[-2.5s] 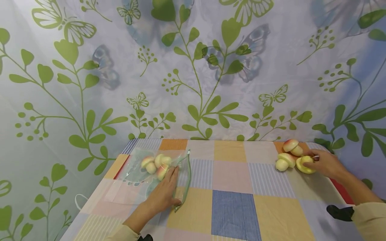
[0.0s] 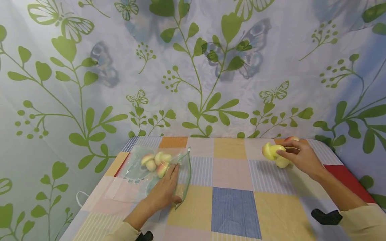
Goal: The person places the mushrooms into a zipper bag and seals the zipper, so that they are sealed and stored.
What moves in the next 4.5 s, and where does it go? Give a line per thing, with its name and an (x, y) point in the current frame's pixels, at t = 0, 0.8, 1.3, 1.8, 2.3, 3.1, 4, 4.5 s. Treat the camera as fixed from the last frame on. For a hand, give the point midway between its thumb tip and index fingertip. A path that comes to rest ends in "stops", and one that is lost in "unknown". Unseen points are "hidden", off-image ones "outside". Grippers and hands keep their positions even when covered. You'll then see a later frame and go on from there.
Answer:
yellow toy mushroom: (272, 151) (252, 156) (235, 158) (224, 160) (211, 164) (190, 168) (182, 172) (179, 171)
right hand: (283, 150) (260, 154) (243, 156) (231, 158) (218, 162) (195, 166) (187, 171) (185, 171)

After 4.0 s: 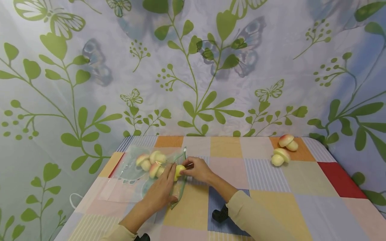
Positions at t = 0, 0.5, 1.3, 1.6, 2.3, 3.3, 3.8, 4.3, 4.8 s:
yellow toy mushroom: (178, 171) (175, 171) (165, 171) (162, 171) (156, 173) stops
right hand: (183, 170) (181, 170) (178, 171) (176, 171) (179, 171) (190, 170) (200, 167) (211, 164) (223, 160)

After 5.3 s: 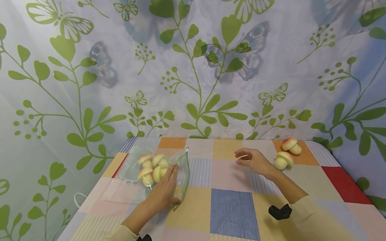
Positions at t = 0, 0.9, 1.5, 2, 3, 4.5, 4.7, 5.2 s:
red-capped toy mushroom: (291, 146) (291, 146) (291, 146) (291, 146) (291, 145) (299, 141) stops
right hand: (239, 158) (269, 149) (291, 141) (301, 140) (300, 144) (307, 145) stops

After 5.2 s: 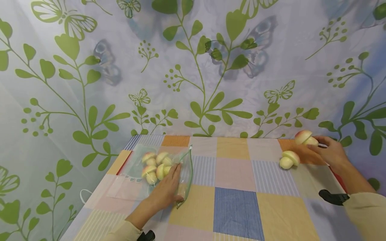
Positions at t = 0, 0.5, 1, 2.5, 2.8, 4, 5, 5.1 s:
red-capped toy mushroom: (306, 139) (301, 138) (289, 140) (249, 151) (245, 153) (213, 160) (189, 168) (186, 168)
right hand: (314, 142) (310, 140) (298, 143) (257, 154) (252, 156) (220, 162) (195, 169) (193, 170)

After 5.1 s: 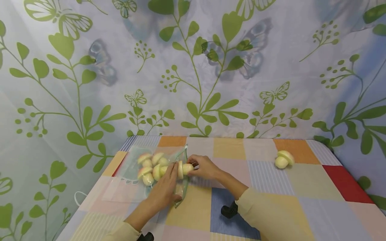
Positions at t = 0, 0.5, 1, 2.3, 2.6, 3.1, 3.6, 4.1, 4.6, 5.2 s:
red-capped toy mushroom: (183, 169) (180, 170) (180, 171) (169, 170) (163, 172) stops
right hand: (189, 170) (186, 171) (186, 172) (180, 171) (178, 172) (186, 171) (192, 171) (201, 169) (211, 167) (226, 165)

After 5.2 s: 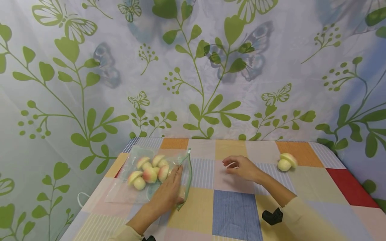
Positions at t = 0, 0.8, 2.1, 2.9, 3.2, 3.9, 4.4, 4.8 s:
pale yellow toy mushroom with pink tip: (287, 162) (287, 162) (287, 162) (286, 162) (286, 161) (284, 160) (275, 159) (267, 159)
right hand: (228, 167) (252, 162) (287, 153) (295, 156) (293, 160) (291, 159) (282, 157) (274, 157)

